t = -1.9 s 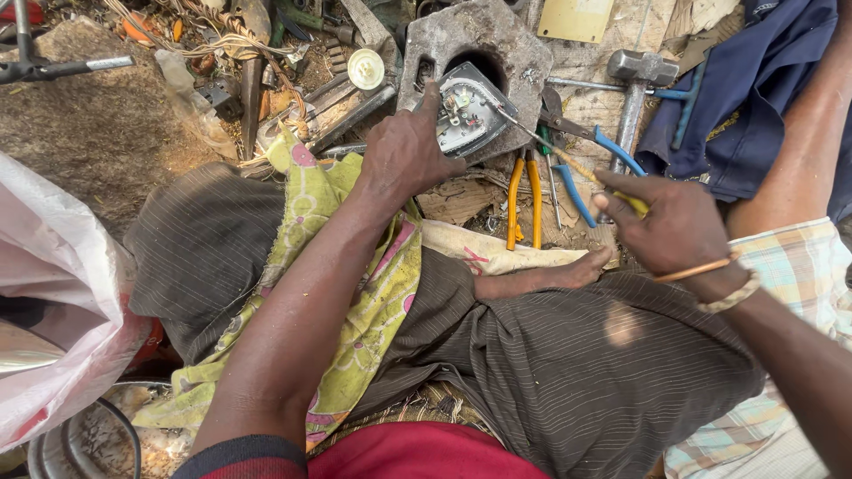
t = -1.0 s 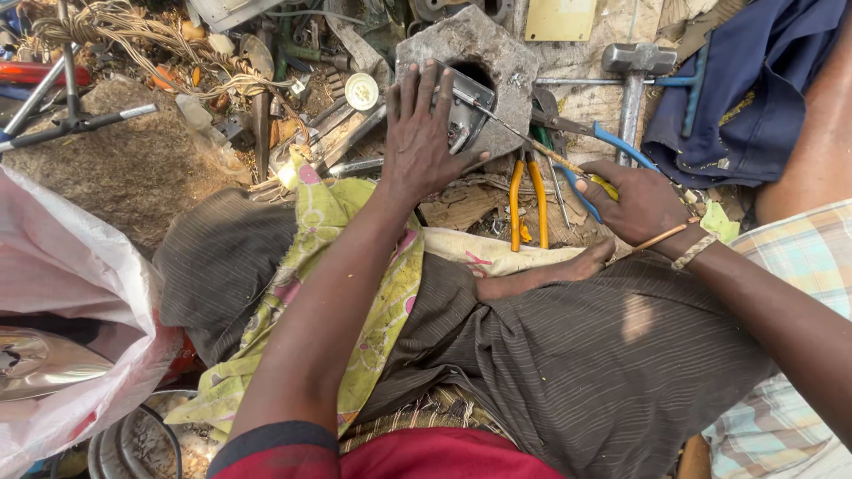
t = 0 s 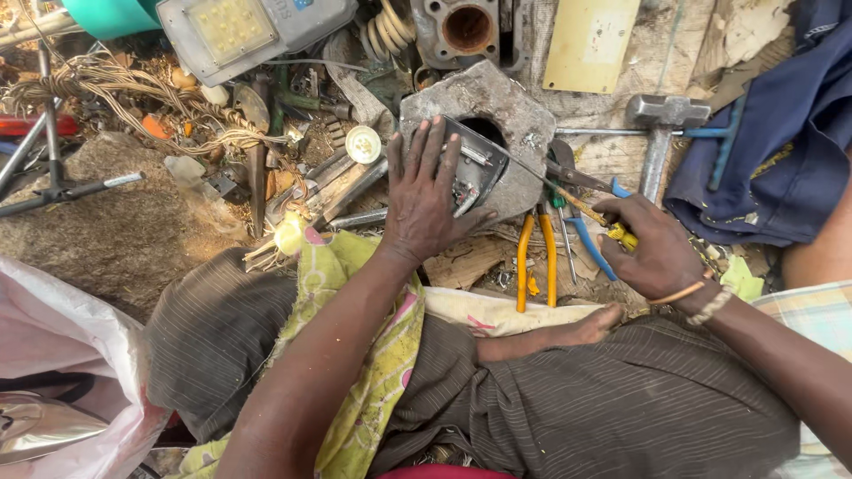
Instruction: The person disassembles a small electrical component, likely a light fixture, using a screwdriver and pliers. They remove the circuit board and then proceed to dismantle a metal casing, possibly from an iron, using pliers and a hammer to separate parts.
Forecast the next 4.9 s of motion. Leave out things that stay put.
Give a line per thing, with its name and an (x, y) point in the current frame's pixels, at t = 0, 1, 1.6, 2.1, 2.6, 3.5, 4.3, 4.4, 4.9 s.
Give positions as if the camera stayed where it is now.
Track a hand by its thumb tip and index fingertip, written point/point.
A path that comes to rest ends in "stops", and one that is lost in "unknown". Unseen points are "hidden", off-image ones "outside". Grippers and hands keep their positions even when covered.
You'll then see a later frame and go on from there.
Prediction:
yellow-handled screwdriver: (575, 202) (580, 268) (600, 261) (594, 241) (590, 241) (579, 238) (592, 232) (604, 217) (601, 215)
metal iron soleplate: (469, 166) (465, 173) (469, 184) (476, 180) (480, 177) (478, 177) (481, 172) stops
left hand: (492, 212)/(452, 133) (431, 223)/(436, 153) (432, 222)/(426, 167) (445, 217)/(434, 170) (455, 212)/(445, 154) (447, 214)/(436, 148) (452, 219)/(439, 148) (454, 217)/(439, 146) (440, 208)/(442, 138)
right hand: (596, 239)/(603, 209) (610, 314)/(621, 291) (634, 303)/(634, 272) (625, 290)/(611, 242) (625, 286)/(617, 245) (607, 287)/(602, 251) (625, 280)/(610, 234) (640, 267)/(620, 220) (631, 255)/(617, 217)

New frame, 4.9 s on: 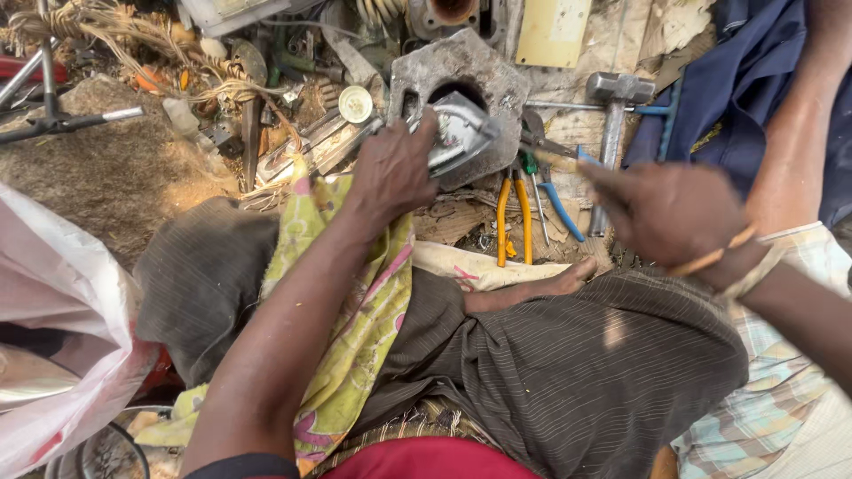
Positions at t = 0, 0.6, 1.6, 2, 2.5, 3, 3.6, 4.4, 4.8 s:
yellow-handled screwdriver: (570, 162) (544, 188) (543, 175) (540, 172) (564, 178) (548, 157) (549, 136) (581, 137) (584, 136)
small thermostat assembly: hidden hidden hidden (447, 139) (463, 152) (458, 139) (455, 138) (451, 129) (438, 136)
left hand: (424, 174)/(426, 106) (485, 169)/(442, 95) (473, 161)/(437, 98) (469, 156)/(437, 101) (484, 151)/(445, 103) (482, 148)/(444, 96) (476, 144)/(437, 91) (480, 141)/(447, 81) (434, 150)/(433, 125)
right hand: (596, 194)/(582, 164) (571, 235)/(560, 197) (561, 208)/(550, 177) (572, 211)/(562, 175) (586, 206)/(579, 177) (570, 180)/(564, 150) (575, 160)/(559, 130) (617, 161)/(619, 146) (598, 177)/(614, 154)

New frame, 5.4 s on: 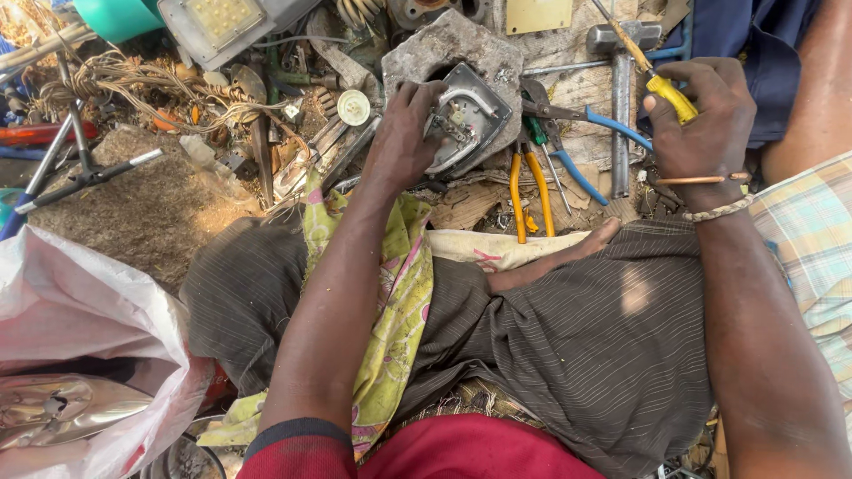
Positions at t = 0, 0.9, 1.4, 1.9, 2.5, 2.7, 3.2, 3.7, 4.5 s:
yellow-handled screwdriver: (636, 56) (612, 87) (593, 94) (591, 95) (593, 101) (599, 97) (599, 98) (605, 94) (675, 40)
metal iron soleplate: (461, 122) (463, 120) (458, 119) (454, 119) (457, 119) (453, 123) (451, 125) (444, 128) (444, 128)
small thermostat assembly: (450, 129) (449, 129) (446, 127) (441, 123) (445, 122) (440, 123) (430, 121) (138, 236) (68, 407)
left hand: (447, 143)/(441, 100) (430, 124)/(432, 111) (432, 125)/(425, 113) (431, 117)/(419, 115) (428, 115)/(421, 122) (421, 106)/(413, 132) (426, 109)/(425, 111) (104, 261)/(101, 265) (356, 136)/(327, 115)
right hand: (657, 103)/(668, 82) (638, 91)/(675, 65) (615, 103)/(651, 64) (613, 101)/(646, 61) (614, 101)/(648, 67) (619, 97)/(655, 70) (624, 97)/(657, 70) (637, 94)/(670, 71) (732, 51)/(762, 24)

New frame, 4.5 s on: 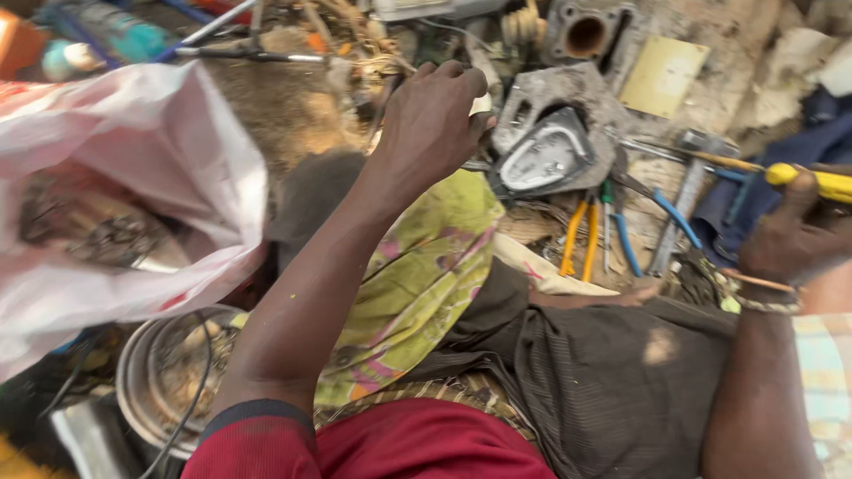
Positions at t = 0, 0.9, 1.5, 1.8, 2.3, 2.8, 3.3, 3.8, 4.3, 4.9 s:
yellow-handled screwdriver: (752, 168) (707, 191) (708, 175) (707, 175) (705, 174) (669, 183) (651, 183) (682, 140) (674, 129) (634, 121)
small metal strip: hidden (562, 158) (529, 118) (409, 140) hidden hidden hidden hidden hidden hidden
left hand: (482, 125)/(466, 100) (537, 153)/(548, 140) (537, 106)/(531, 90) (381, 146)/(376, 120) (431, 180)/(421, 140) (503, 201)/(524, 141) (507, 205)/(537, 150) (502, 197)/(518, 121) (509, 202)/(518, 122) (511, 204)/(518, 124)
right hand: (796, 193)/(827, 182) (774, 189)/(802, 192) (773, 178)/(808, 176) unknown

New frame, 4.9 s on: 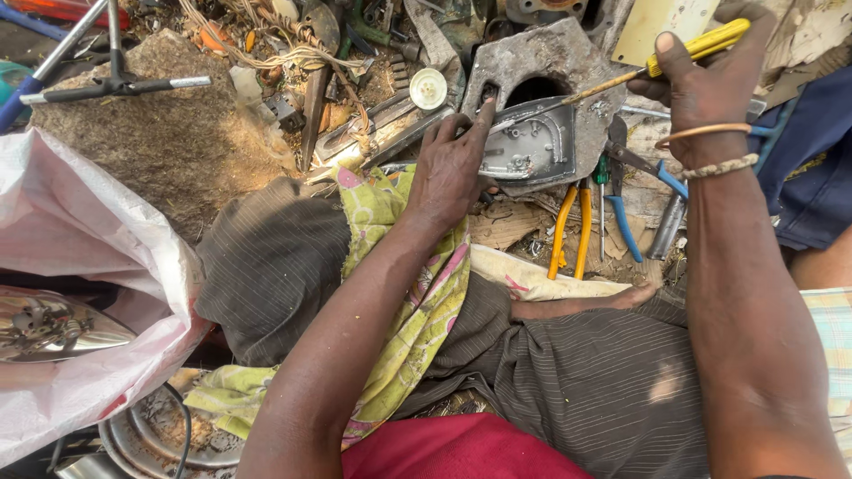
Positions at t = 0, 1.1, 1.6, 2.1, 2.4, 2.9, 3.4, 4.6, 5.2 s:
yellow-handled screwdriver: (632, 76) (626, 112) (772, 136) (677, 107) (656, 113) (553, 98) (530, 215) (563, 321) (561, 319)
metal iron soleplate: (522, 142) (530, 146) (530, 95) (529, 105) (533, 101) (537, 105) (538, 103) (517, 126) (514, 127)
U-shaped white heating element: hidden (505, 124) (503, 126) (504, 145) (509, 142) (523, 139) (532, 144) (555, 147) (546, 149)
left hand: (489, 189)/(487, 98) (491, 181)/(489, 106) (483, 137)/(483, 86) (479, 128)/(493, 98) (497, 114)/(499, 100) (512, 120)/(511, 113) (512, 111)/(508, 104) (527, 147)/(525, 102) (520, 148)/(519, 105)
right hand: (666, 45)/(721, 17) (647, 86)/(739, 59) (825, 156)/outside (718, 112)/(840, 70) (689, 114)/(827, 64) (558, 95)/(587, 50) (539, 230)/(561, 243) (543, 342)/(604, 394) (536, 339)/(593, 388)

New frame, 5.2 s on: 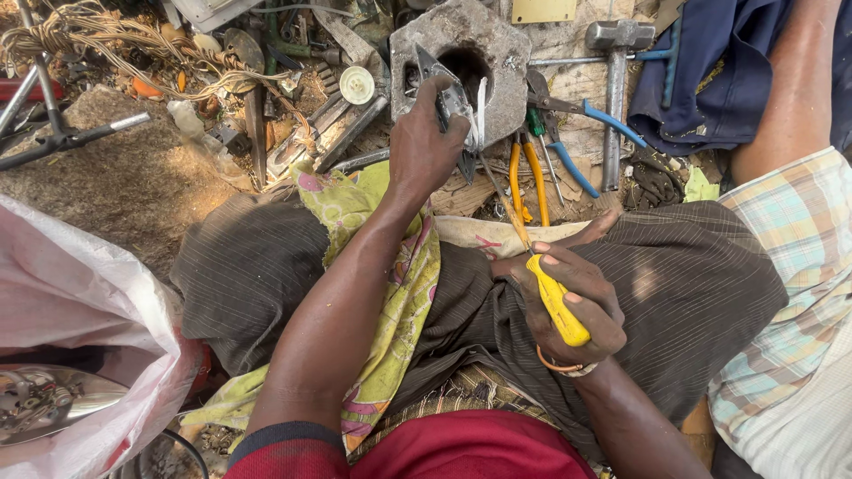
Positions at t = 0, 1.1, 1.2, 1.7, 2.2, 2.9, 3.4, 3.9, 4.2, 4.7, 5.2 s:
yellow-handled screwdriver: (528, 246) (529, 241) (508, 246) (545, 209) (524, 194) (513, 165) (632, 149) (638, 103) (642, 105) (641, 108) (531, 160)
metal iron soleplate: (447, 104) (450, 100) (452, 97) (451, 97) (452, 98) (449, 99) (436, 90) (431, 100) (431, 100) (431, 100) (415, 91)
U-shaped white heating element: (479, 113) (479, 116) (478, 114) (481, 108) (482, 102) (480, 89) (504, 104) (508, 117) (482, 185) hidden hidden
left hand: (457, 119)/(445, 81) (460, 125)/(418, 63) (460, 126)/(420, 62) (459, 125)/(422, 65) (460, 126)/(425, 62) (452, 131)/(420, 69) (421, 126)/(401, 76) (489, 135)/(501, 114) (429, 195)/(435, 175) (54, 357)/outside (402, 122)/(375, 114)
right hand: (514, 276)/(572, 295) (527, 281)/(543, 253) (501, 284)/(514, 256) (549, 230)/(552, 202) (529, 226)/(528, 197) (515, 187)/(520, 158) (630, 166)/(632, 140) (642, 114)/(644, 98) (652, 111)/(654, 99) (622, 138)/(628, 120) (526, 173)/(537, 151)

